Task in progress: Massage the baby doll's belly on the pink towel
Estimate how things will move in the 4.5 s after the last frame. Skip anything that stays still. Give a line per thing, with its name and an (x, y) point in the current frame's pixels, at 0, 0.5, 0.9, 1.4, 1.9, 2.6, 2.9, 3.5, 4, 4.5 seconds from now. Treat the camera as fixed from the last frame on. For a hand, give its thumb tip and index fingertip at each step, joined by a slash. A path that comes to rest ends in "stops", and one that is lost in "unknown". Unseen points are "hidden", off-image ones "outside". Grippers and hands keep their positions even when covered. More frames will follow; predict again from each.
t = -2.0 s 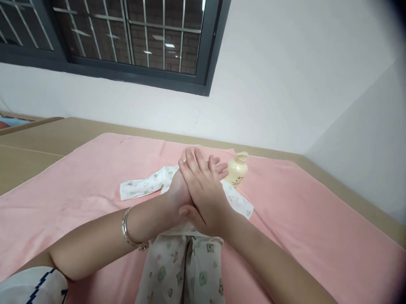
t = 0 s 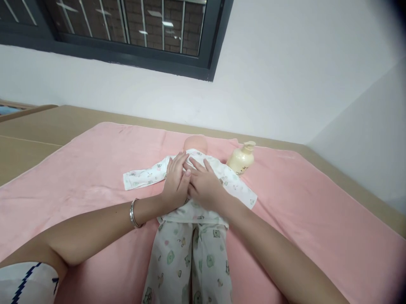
right hand: (188, 178)/(179, 167) (194, 171)/(190, 159) (200, 167)/(203, 159) (200, 167)/(202, 160) (201, 165)/(202, 160) (201, 166)/(202, 160) (199, 170)/(201, 161) stops

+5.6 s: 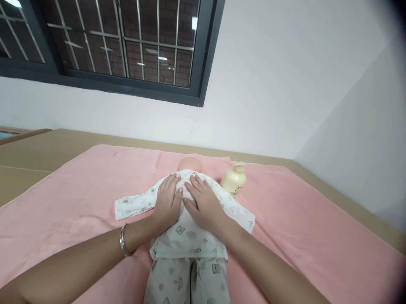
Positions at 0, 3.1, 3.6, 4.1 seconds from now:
baby doll in white patterned pajamas: (189, 235) (199, 236) stops
left hand: (179, 187)/(182, 177) (222, 154)/(227, 165) (220, 153)/(224, 167) unknown
right hand: (185, 197)/(185, 181) (249, 177)/(239, 171) (258, 172)/(251, 174) (263, 175)/(267, 180)

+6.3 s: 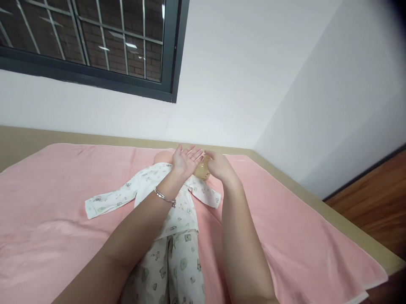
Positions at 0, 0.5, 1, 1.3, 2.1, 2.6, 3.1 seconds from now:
left hand: (181, 143)/(193, 143) (182, 144)/(193, 143) (183, 145)/(193, 144) (181, 147)/(190, 146) (181, 130)/(210, 126) (164, 126)/(175, 114) (255, 186)/(235, 134)
right hand: (210, 161)/(201, 153) (210, 161)/(200, 155) (208, 160)/(200, 156) (208, 158)/(201, 153) (187, 159)/(201, 123) (134, 213)/(166, 133) (284, 164)/(232, 127)

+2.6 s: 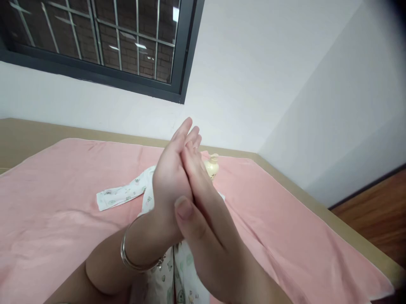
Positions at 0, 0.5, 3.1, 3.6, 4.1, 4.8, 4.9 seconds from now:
left hand: (184, 129)/(191, 117) (268, 187)/(249, 139) (289, 199)/(264, 155) unknown
right hand: (166, 204)/(188, 136) (298, 168)/(248, 132) (284, 158)/(262, 124) unknown

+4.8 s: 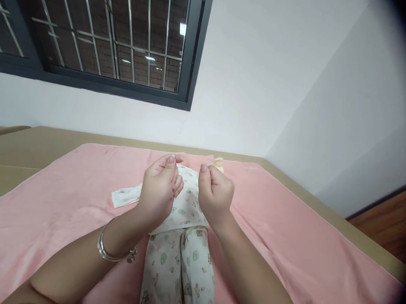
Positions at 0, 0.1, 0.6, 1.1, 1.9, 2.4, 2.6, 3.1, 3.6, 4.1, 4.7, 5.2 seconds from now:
left hand: (178, 154)/(182, 161) (177, 158)/(182, 162) (168, 167)/(170, 161) (175, 170)/(177, 166) (171, 174)/(174, 168) (171, 178)/(173, 170) (170, 179)/(175, 172) (172, 179)/(174, 171) (176, 181)/(177, 173) (175, 181)/(176, 172) (175, 179)/(176, 174) (176, 180)/(177, 175)
right hand: (206, 166)/(212, 189) (203, 165)/(207, 184) (181, 175)/(182, 184) (176, 179)/(176, 170) (172, 185)/(168, 176) (177, 177)/(177, 171) (177, 177)/(177, 168) (179, 178)/(180, 169) (182, 180)/(182, 172) (182, 181)/(182, 173) (182, 181)/(181, 172) (183, 181)/(179, 182)

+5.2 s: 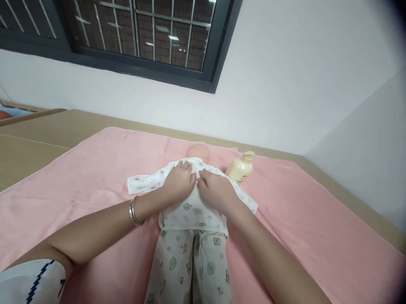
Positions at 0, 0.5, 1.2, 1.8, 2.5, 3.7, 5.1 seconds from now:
left hand: (193, 173)/(194, 168) (193, 170)/(194, 166) (191, 170)/(190, 161) (194, 174)/(194, 165) (193, 186)/(195, 172) (194, 176)/(194, 165) (191, 175)/(192, 166)
right hand: (201, 177)/(196, 176) (201, 177)/(194, 173) (199, 177)/(196, 168) (199, 173)/(201, 161) (201, 175)/(198, 165) (201, 171)/(201, 163) (198, 177)/(197, 165)

